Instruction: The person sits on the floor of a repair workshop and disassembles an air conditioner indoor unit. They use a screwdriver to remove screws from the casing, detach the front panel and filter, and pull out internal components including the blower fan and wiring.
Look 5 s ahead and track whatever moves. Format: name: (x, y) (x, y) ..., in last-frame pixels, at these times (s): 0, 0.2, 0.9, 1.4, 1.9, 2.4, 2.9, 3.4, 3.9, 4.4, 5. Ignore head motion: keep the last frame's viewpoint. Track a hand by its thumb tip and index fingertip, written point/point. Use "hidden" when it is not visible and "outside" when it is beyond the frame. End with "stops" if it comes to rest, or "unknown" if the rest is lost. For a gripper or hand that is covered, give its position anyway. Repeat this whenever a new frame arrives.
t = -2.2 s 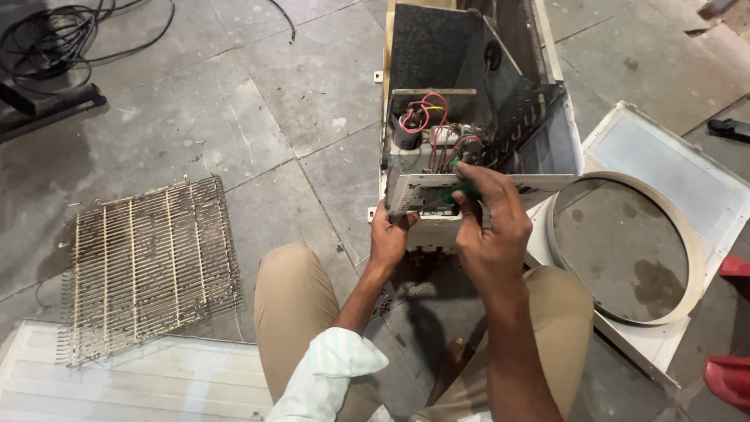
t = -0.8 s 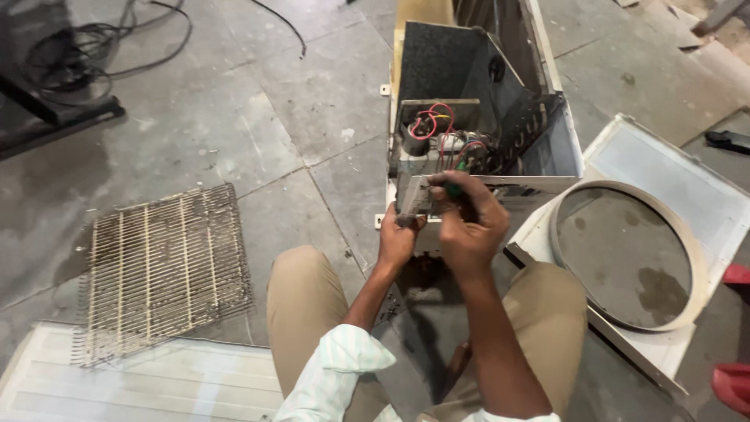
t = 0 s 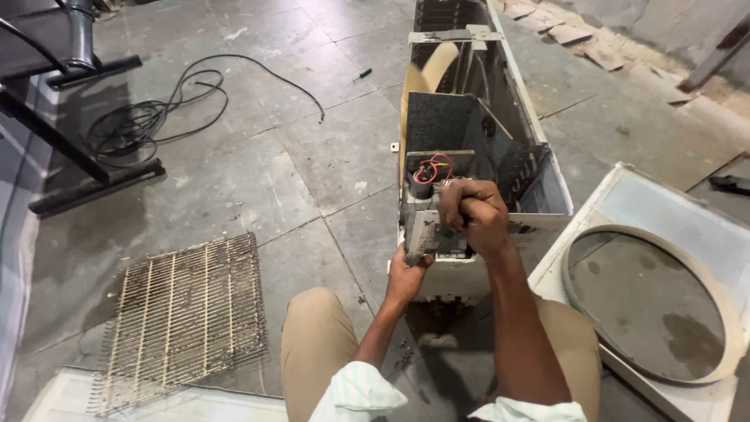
green-handled screwdriver: (450, 215) (450, 211) (445, 211) (441, 211) hidden hidden hidden hidden (489, 338) (486, 331) (492, 333)
left hand: (431, 255)/(426, 241) (431, 257)/(425, 244) (426, 268)/(419, 247) (428, 258)/(423, 247) (427, 261)/(424, 252) (428, 265)/(423, 249) (427, 266)/(422, 247) (430, 259)/(424, 245) (398, 247)/(406, 248) (397, 247)/(404, 247) (391, 241)/(394, 231)
right hand: (460, 208)/(454, 218) (465, 189)/(447, 215) (470, 191)/(445, 206) (435, 198)/(419, 181) (451, 188)/(420, 188) (465, 181)/(450, 205) (467, 181)/(450, 202) (511, 190)/(488, 210) (537, 274)/(519, 292) (521, 272)/(505, 291) (525, 276)/(508, 294)

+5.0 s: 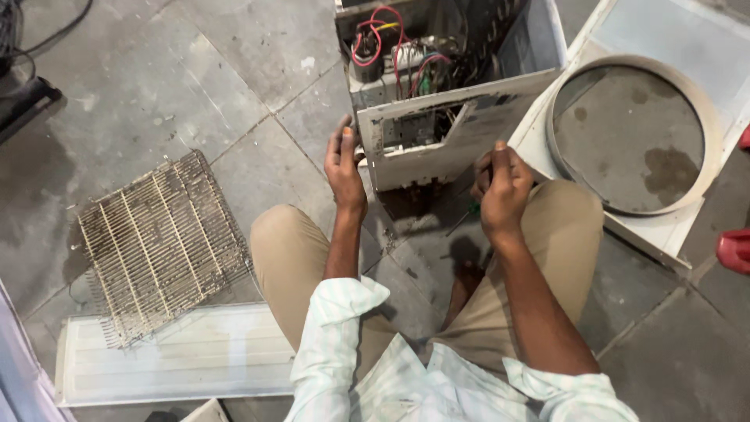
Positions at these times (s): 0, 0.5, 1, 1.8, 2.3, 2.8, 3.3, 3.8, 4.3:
green-handled screwdriver: (469, 215) (475, 214) (481, 210) (502, 204) (505, 212) (510, 222) (508, 224) (502, 222) (501, 221)
pile of small screws: (388, 239) (388, 239) (390, 241) (392, 245) (390, 246) (392, 246) (380, 248) (369, 250) (358, 252)
left hand: (345, 131)/(349, 116) (369, 187)/(368, 186) (413, 240)/(387, 217) (426, 242)/(415, 219) (418, 258)/(413, 242) (409, 259)/(370, 230) (419, 239)/(419, 232) (370, 252)/(370, 245) (384, 262)/(386, 251)
right hand: (504, 146)/(485, 170) (515, 147)/(495, 173) (528, 145)/(506, 169) (559, 146)/(533, 169) (569, 152)/(543, 178) (584, 168)/(552, 194) (578, 160)/(550, 186) (574, 161)/(541, 189) (574, 165)/(542, 189)

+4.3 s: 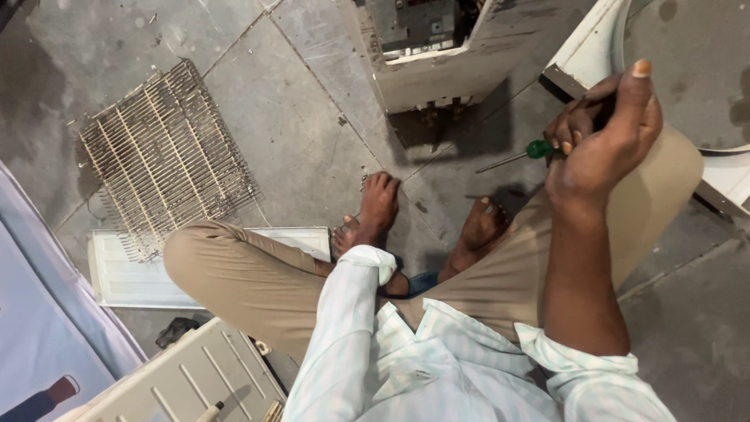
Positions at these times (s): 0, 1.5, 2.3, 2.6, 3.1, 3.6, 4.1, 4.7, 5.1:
green-handled screwdriver: (530, 152) (531, 154) (504, 173) (481, 199) (484, 176) (485, 162) stops
left hand: (394, 191)/(397, 179) (338, 163)/(329, 154) (437, 139)/(451, 138) (439, 137)/(452, 132) (467, 114)/(472, 106) (462, 99)/(469, 88) (474, 99)/(472, 83) (465, 103)/(461, 84) (467, 108)/(474, 103)
right hand: (650, 76)/(594, 111) (638, 80)/(592, 112) (556, 153)/(551, 145) (481, 208)/(488, 203) (478, 180)/(484, 175) (476, 165)/(480, 164) (475, 162)/(478, 161) (473, 166)/(481, 164) (489, 163)/(495, 168)

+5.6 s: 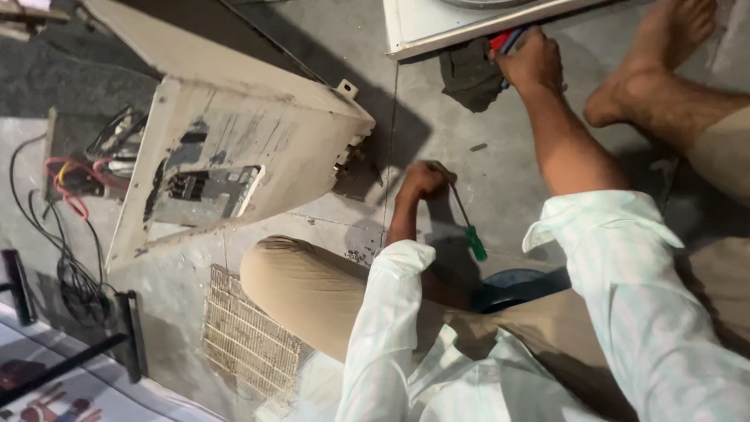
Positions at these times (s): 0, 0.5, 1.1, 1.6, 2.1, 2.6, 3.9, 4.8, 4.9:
blue-handled pliers: (512, 45) (541, 42) (414, 140) (407, 139) stops
left hand: (449, 174)/(453, 175) (443, 157)/(435, 157) (414, 140)/(416, 144) (404, 137)/(400, 133) (403, 142)/(399, 135) (403, 138)/(396, 134) (399, 136)/(395, 130) (403, 142)/(393, 134) (403, 142)/(392, 134)
right hand: (492, 52)/(522, 39) (521, 67)/(582, 27) (439, 160)/(431, 143) (425, 158)/(419, 143) (425, 163)/(419, 147) (427, 158)/(429, 153) (424, 168)/(426, 149) (430, 167)/(427, 153) (430, 165)/(426, 152)

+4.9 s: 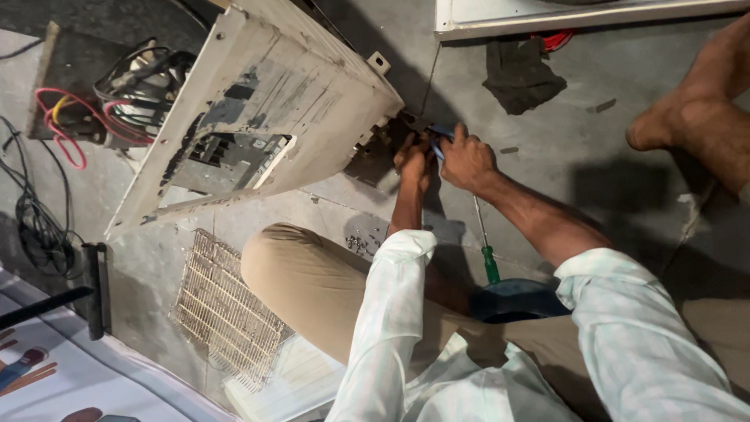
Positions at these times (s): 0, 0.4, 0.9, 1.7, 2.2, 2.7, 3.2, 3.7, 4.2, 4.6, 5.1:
green-handled screwdriver: (485, 244) (485, 244) (485, 244) (485, 244) (485, 244) (485, 244) (480, 223) (447, 148) stops
blue-handled pliers: (430, 131) (430, 133) (432, 134) (432, 138) (436, 132) (475, 114) (494, 116) stops
left hand: (427, 131)/(414, 120) (427, 127)/(417, 125) (428, 123)/(418, 126) (427, 129)/(425, 122) (427, 122)/(429, 124) (477, 160)/(456, 167) (476, 177)/(463, 175) (411, 113)/(416, 113) (406, 111)/(394, 97) stops
right hand: (449, 160)/(447, 146) (451, 161)/(444, 146) (449, 155)/(445, 149) (449, 158)/(446, 139) (455, 152)/(452, 131) (493, 138)/(498, 112) (462, 157)/(460, 149) (446, 153)/(450, 150) (451, 151)/(455, 149) stops

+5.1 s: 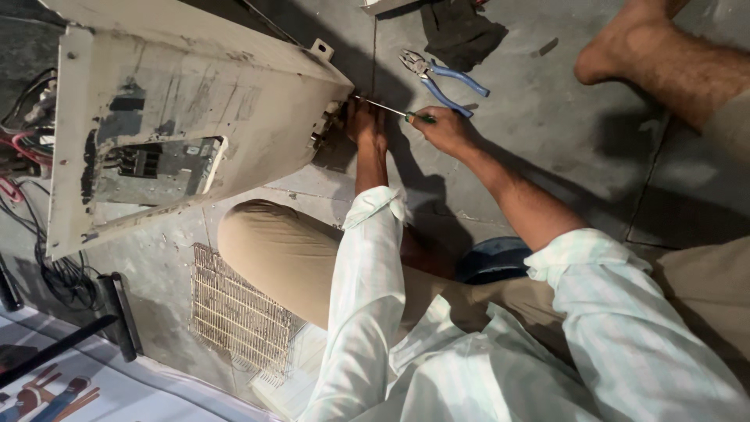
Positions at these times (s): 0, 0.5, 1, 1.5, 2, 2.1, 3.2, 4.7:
green-handled screwdriver: (407, 115) (408, 115) (388, 106) (406, 147) (388, 186) stops
open air conditioner unit: (138, 105) (138, 105) (138, 105) (138, 105) (138, 105) (138, 105) (25, 67) (55, 53)
left hand: (364, 92)/(348, 83) (352, 83)/(345, 84) (390, 39)/(362, 39) (355, 97)/(321, 66) (259, 139)/(224, 119) (229, 164)/(203, 144) (255, 342)/(233, 334) outside/(7, 95)
right hand: (411, 120)/(414, 121) (415, 116)/(419, 126) (415, 109)/(419, 119) (413, 163)/(421, 139) (342, 155)/(333, 132) (294, 144)/(275, 121) (87, 216)/(95, 195) (140, 238)/(160, 233)

